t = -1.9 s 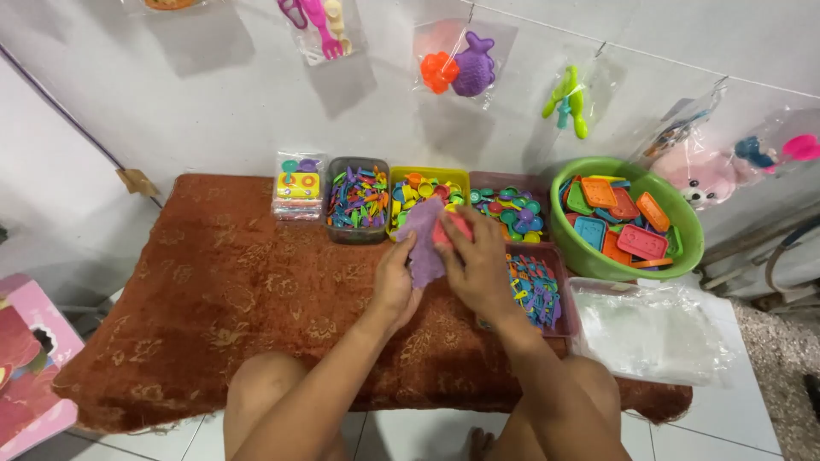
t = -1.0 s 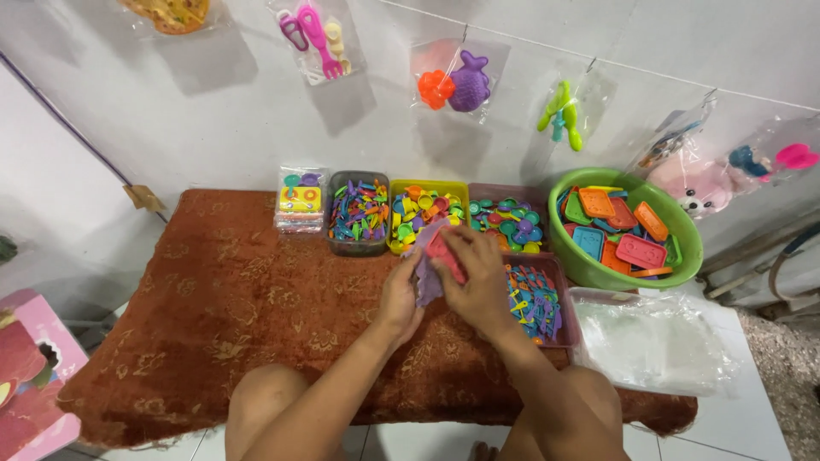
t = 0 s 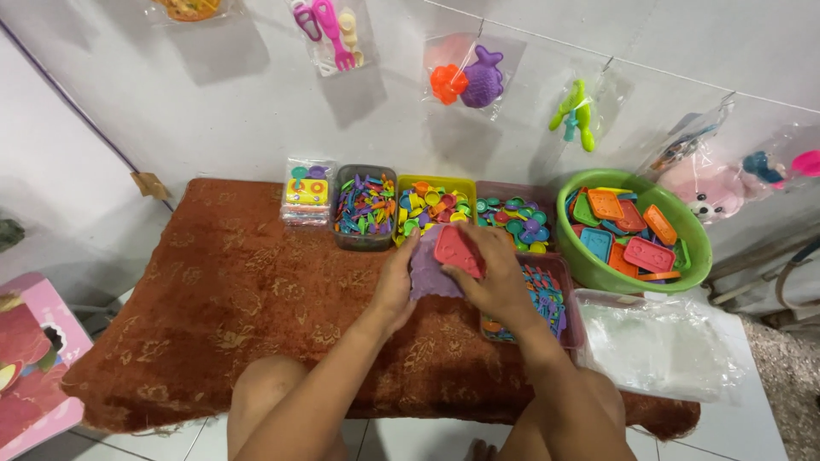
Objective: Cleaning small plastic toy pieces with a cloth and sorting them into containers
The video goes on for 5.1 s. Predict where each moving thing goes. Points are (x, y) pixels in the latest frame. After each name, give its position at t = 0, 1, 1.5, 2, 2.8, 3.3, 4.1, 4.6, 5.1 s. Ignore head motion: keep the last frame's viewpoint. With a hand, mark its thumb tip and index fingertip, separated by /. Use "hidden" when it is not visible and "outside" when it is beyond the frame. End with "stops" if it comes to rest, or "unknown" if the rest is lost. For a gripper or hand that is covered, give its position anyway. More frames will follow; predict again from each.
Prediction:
purple cloth: (432, 271) (427, 223) (433, 242) (456, 241) (460, 233) (445, 248) (445, 243) (427, 256) (414, 271)
pink-red toy stove: (459, 251) (434, 247) (432, 245) (450, 257) (439, 259) (425, 271) (426, 271) (406, 271) (403, 266)
left hand: (415, 229)/(435, 236) (425, 242)/(421, 238) (429, 248)/(412, 232) (455, 274)/(457, 242) (430, 245)/(437, 240) (412, 237)/(423, 233) (415, 240)/(429, 248) (398, 237)/(416, 242) (381, 230)/(399, 237)
right hand: (443, 268)/(460, 222) (422, 278)/(460, 230) (456, 249)/(457, 251) (462, 249)/(469, 256) (458, 256)/(448, 231) (430, 256)/(436, 294) (431, 256)/(430, 292) (423, 282)/(414, 256) (414, 299)/(410, 267)

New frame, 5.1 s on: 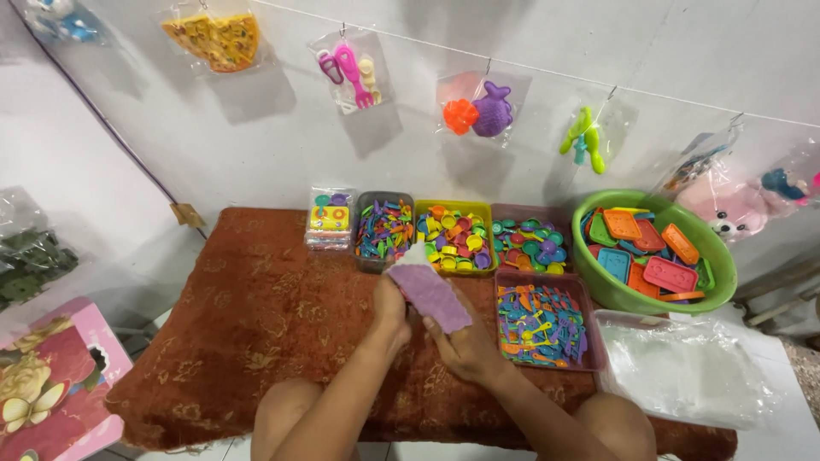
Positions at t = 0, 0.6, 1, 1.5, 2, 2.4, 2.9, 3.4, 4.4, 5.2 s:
purple cloth: (429, 293) (430, 292) (439, 293) (447, 278) (455, 275) (465, 271) (454, 282) (458, 278) (470, 279) (445, 293)
pink-red toy stove: (419, 290) (416, 284) (414, 281) (420, 282) (437, 298) (446, 304) (428, 289) (434, 286) (447, 299) (428, 307)
left hand: (398, 254)/(416, 261) (395, 255)/(416, 261) (400, 260)/(420, 268) (403, 257)/(422, 264) (428, 268)/(442, 269) (437, 273)/(454, 279) (409, 263)/(426, 267) (416, 267)/(438, 274) (450, 279)/(450, 270) (416, 264)/(427, 266)
right hand: (429, 320)/(425, 290) (423, 313)/(420, 301) (427, 308)/(419, 310) (432, 280)/(437, 313) (442, 276)/(441, 303) (455, 283)/(454, 301) (446, 298)/(446, 285) (448, 292)/(447, 329) (460, 280)/(459, 314) (429, 321)/(439, 307)

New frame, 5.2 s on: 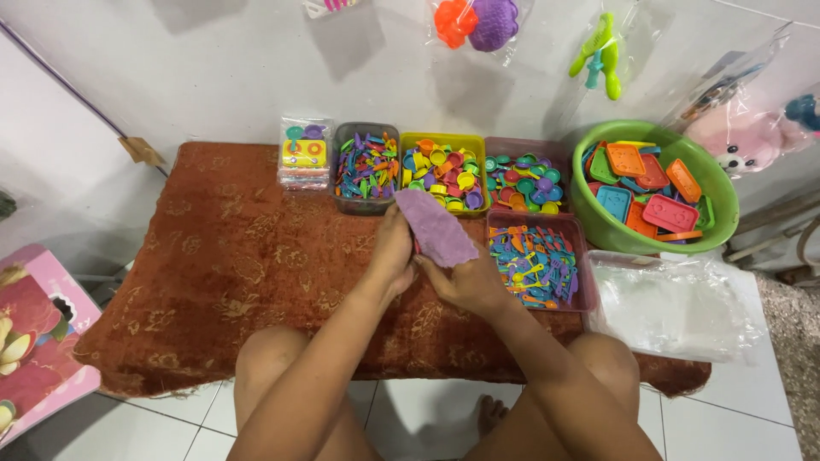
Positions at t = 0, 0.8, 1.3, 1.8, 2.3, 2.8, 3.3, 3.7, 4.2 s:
purple cloth: (436, 228) (478, 206) (468, 212) (454, 222) (443, 222) (437, 223) (450, 219) (455, 209) (446, 217)
pink-red toy stove: (416, 243) (437, 226) (433, 222) (421, 218) (416, 227) (414, 245) (420, 230) (429, 235) (418, 236)
left hand: (403, 196)/(415, 198) (424, 200)/(427, 206) (428, 208)/(425, 211) (412, 210)/(416, 188) (410, 206)/(431, 201) (399, 196)/(425, 219) (405, 195)/(428, 215) (411, 209)/(436, 233) (402, 196)/(427, 215)
right hand: (418, 259)/(429, 243) (468, 214)/(470, 233) (446, 225)/(450, 235) (436, 239)/(432, 267) (408, 236)/(431, 274) (417, 249)/(430, 271) (441, 248)/(432, 225) (437, 230)/(443, 263) (438, 249)/(430, 227)

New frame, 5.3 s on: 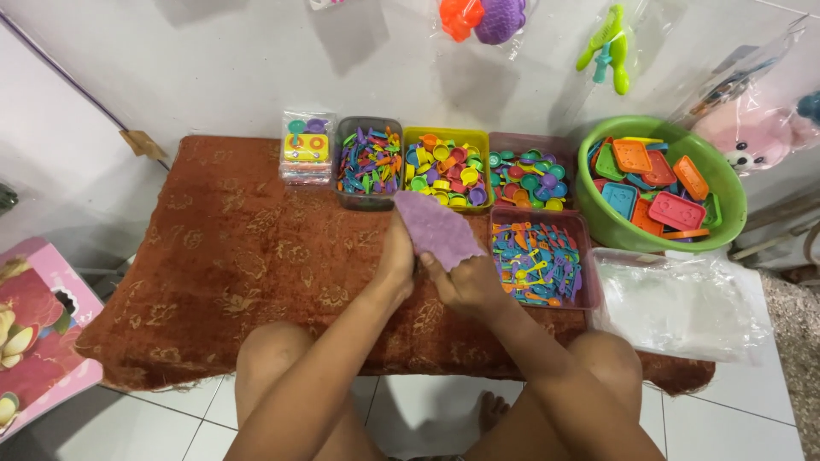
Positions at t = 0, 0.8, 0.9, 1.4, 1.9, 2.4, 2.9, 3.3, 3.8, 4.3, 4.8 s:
purple cloth: (438, 230) (453, 205) (458, 207) (470, 212) (467, 209) (471, 194) (491, 179) (455, 204) (448, 205) (461, 194) (442, 213)
pink-red toy stove: hidden (428, 229) (429, 227) (434, 219) (442, 213) (443, 210) (437, 218) (423, 223) (419, 226) (429, 227) (423, 224)
left hand: (401, 193)/(427, 202) (422, 201)/(439, 209) (424, 198)/(441, 204) (455, 223)/(438, 187) (427, 198)/(423, 168) (416, 191)/(416, 193) (428, 202)/(445, 196) (416, 204)/(426, 191) (416, 194)/(431, 195) (421, 191)/(429, 212) (415, 200)/(429, 200)
right hand: (407, 253)/(432, 269) (428, 224)/(448, 263) (439, 220)/(450, 255) (462, 221)/(471, 260) (455, 216)/(461, 262) (476, 195)/(467, 236) (494, 192)/(484, 231) (422, 224)/(445, 251) (434, 242)/(430, 225) (443, 229)/(437, 214) (428, 247)/(422, 224)

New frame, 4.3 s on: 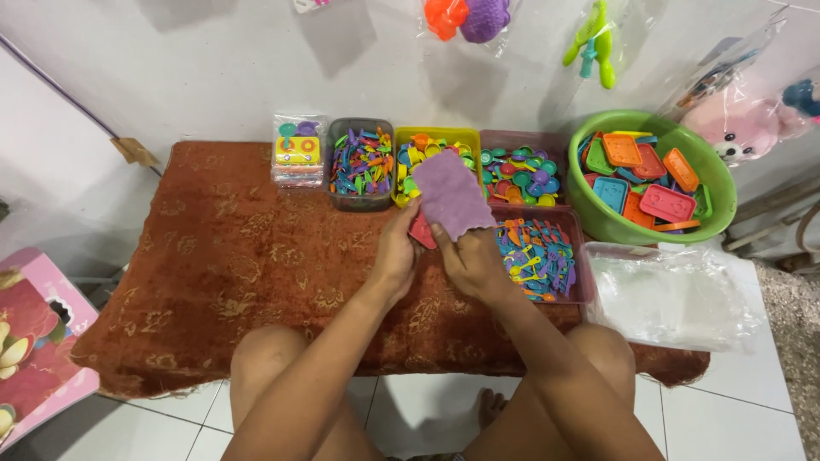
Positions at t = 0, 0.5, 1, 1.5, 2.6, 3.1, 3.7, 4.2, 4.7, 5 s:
purple cloth: (454, 193) (436, 213) (441, 205) (441, 218) (438, 229) (442, 223) (453, 218) (455, 218) (457, 221) (460, 215)
pink-red toy stove: (423, 227) (416, 224) (410, 222) (418, 197) (421, 196) (419, 199) (420, 208) (428, 211) (426, 211) (431, 218)
left hand: (414, 192)/(423, 212) (408, 200)/(422, 200) (401, 198)/(409, 179) (407, 206)/(414, 189) (406, 207)/(413, 187) (407, 205)/(416, 185) (405, 206)/(414, 185) (408, 213)/(417, 193) (408, 210)/(419, 191) (417, 212)/(431, 202)
right hand: (437, 229)/(430, 214) (422, 246)/(416, 224) (435, 226)/(433, 257) (433, 257)/(438, 262) (427, 256)/(442, 270) (434, 258)/(443, 266) (438, 236)/(448, 254) (443, 240)/(453, 258) (442, 227)/(451, 239) (448, 233)/(456, 247)

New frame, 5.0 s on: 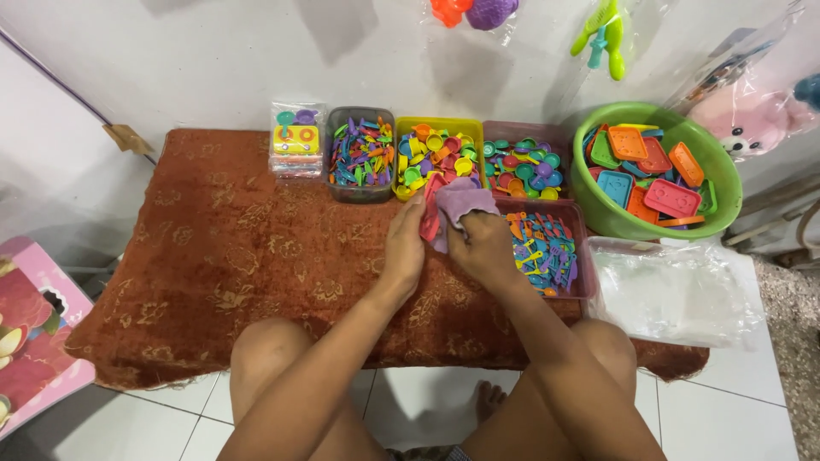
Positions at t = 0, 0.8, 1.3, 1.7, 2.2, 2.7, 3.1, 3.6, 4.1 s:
left hand: (418, 199)/(433, 189) (421, 204)/(433, 187) (419, 197)/(432, 184) (423, 206)/(436, 194) (427, 205)/(438, 193) (421, 192)/(433, 183) (412, 193)/(429, 188) (405, 195)/(426, 183) (399, 196)/(421, 183)

